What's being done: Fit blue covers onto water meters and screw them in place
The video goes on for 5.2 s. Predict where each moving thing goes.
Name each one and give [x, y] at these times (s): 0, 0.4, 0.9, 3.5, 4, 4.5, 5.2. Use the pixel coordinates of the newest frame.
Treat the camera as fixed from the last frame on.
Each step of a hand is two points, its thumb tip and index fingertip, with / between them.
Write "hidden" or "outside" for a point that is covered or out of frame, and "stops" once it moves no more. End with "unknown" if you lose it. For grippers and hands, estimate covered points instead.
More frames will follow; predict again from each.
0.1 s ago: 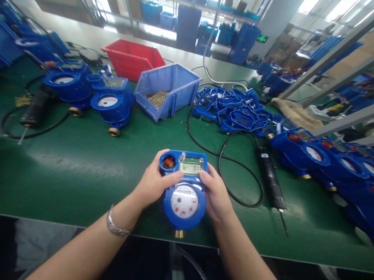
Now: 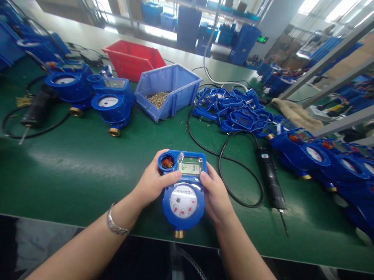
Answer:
blue water meter with brass fittings: [183, 191] [179, 192] [187, 191] hidden hidden hidden [54, 125]
blue water meter with brass fittings: [302, 153] [302, 153] [302, 153] [302, 153] [300, 154] [292, 155] [252, 174]
right hand: [198, 173]/[197, 158] [198, 182]/[199, 156] [202, 174]/[199, 159] [221, 188]/[218, 170] [323, 154]/[318, 157] [307, 151]/[299, 151] [274, 172]/[271, 162]

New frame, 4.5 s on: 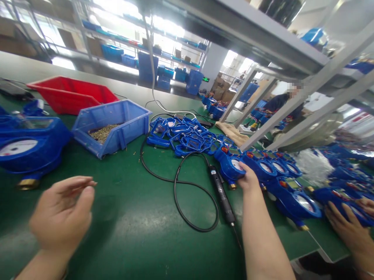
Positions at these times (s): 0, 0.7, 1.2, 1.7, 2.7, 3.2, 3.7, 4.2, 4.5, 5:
blue water meter with brass fittings: [230, 166] [193, 196] [133, 223] [132, 224] [136, 227] [132, 220] stops
blue meter cover with clear window: hidden hidden hidden [183, 144] [190, 189] [155, 232] [138, 232] [134, 239] [138, 232] [133, 229]
left hand: [99, 186]/[96, 181] [125, 195]/[126, 183] [110, 194]/[121, 183] [106, 197]/[118, 180] [131, 199]/[133, 193] [126, 239]/[140, 221] [127, 218]/[126, 193] [119, 211]/[127, 209] [78, 213]/[86, 199] outside/[125, 209]
right hand: [239, 160]/[235, 161] [203, 191]/[208, 179] [142, 210]/[152, 200] [179, 154]/[182, 147] [199, 193]/[202, 184] [175, 218]/[170, 218] [167, 232]/[159, 209] [155, 236]/[148, 221] [160, 225]/[154, 215] [157, 223]/[151, 213]

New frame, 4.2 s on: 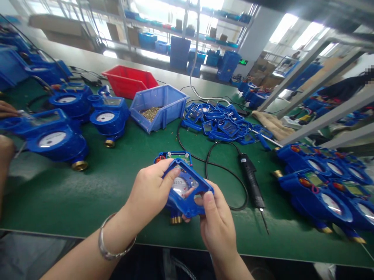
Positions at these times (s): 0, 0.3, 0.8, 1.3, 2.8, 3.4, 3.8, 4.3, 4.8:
blue water meter with brass fittings: [176, 191] [176, 191] [176, 191] [176, 191] [176, 191] [176, 191] [175, 180] stops
blue meter cover with clear window: [188, 189] [188, 187] [187, 183] [188, 182] [176, 188] [207, 183] [206, 137] [196, 135] [195, 134]
left hand: [179, 167]/[180, 170] [158, 160]/[158, 154] [198, 215]/[180, 168] [189, 203]/[184, 184] [153, 198]/[161, 198] [175, 197]/[181, 195] [160, 156]/[164, 153] [161, 160]/[163, 161] [160, 160]/[160, 159]
right hand: [206, 189]/[196, 181] [208, 184]/[198, 179] [206, 182]/[197, 177] [211, 180]/[202, 175] [200, 175]/[190, 169] [183, 197]/[195, 163] [201, 144]/[197, 134] [195, 137]/[189, 134] [194, 137]/[189, 135]

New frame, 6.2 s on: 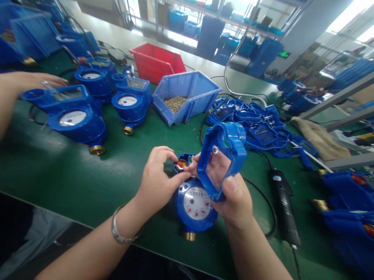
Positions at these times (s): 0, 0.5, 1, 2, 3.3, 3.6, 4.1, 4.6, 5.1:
blue water meter with brass fittings: [196, 196] [198, 196] [199, 196] [198, 199] [201, 211] stops
blue meter cover with clear window: [221, 159] [257, 151] [240, 145] [207, 164] [206, 178] stops
left hand: [188, 170]/[181, 161] [192, 172]/[194, 158] [190, 170]/[194, 167] [193, 177]/[190, 176] [197, 184]/[190, 153] [198, 185]/[194, 157] [189, 193]/[194, 154] [202, 187]/[196, 164] [203, 186]/[195, 163]
right hand: [224, 180]/[206, 157] [253, 171]/[236, 144] [227, 162]/[229, 143] [203, 180]/[206, 147] [205, 195]/[200, 162] [206, 194]/[200, 162] [207, 196]/[201, 163] [209, 190]/[209, 161] [219, 164]/[210, 170]

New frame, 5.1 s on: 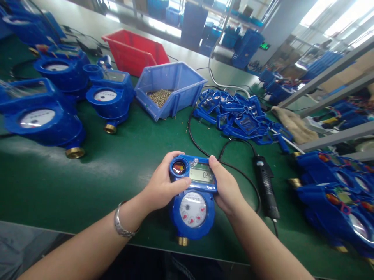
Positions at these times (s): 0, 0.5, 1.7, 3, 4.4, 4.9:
blue water meter with brass fittings: [193, 200] [193, 200] [178, 178] [177, 174] [170, 158] [169, 158]
blue meter cover with clear window: [194, 172] [195, 173] [174, 211] [164, 201] [162, 184] [162, 185]
left hand: [192, 178]/[184, 156] [192, 177]/[183, 159] [167, 168]/[174, 176] [172, 172]/[178, 172] [163, 154]/[168, 157] [163, 155]/[166, 159]
right hand: [207, 154]/[200, 162] [210, 156]/[202, 161] [196, 204]/[190, 190] [186, 162]/[172, 159] [192, 142]/[189, 141] [187, 138]/[189, 140]

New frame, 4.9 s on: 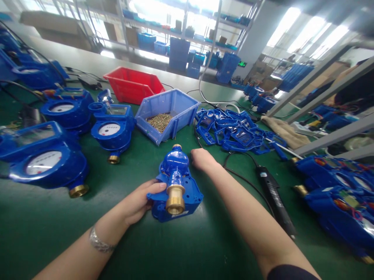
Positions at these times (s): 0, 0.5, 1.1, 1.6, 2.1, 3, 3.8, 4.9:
small brass screws: hidden [197, 166] [195, 173] [189, 174] [193, 172] [198, 197] [202, 194] [193, 199]
right hand: [188, 158]/[190, 159] [203, 162]/[205, 159] [196, 170]/[195, 169] [186, 175]/[192, 175] [196, 172]/[199, 166] [198, 202]/[200, 198] [202, 191]/[201, 188] [194, 199]/[190, 202]

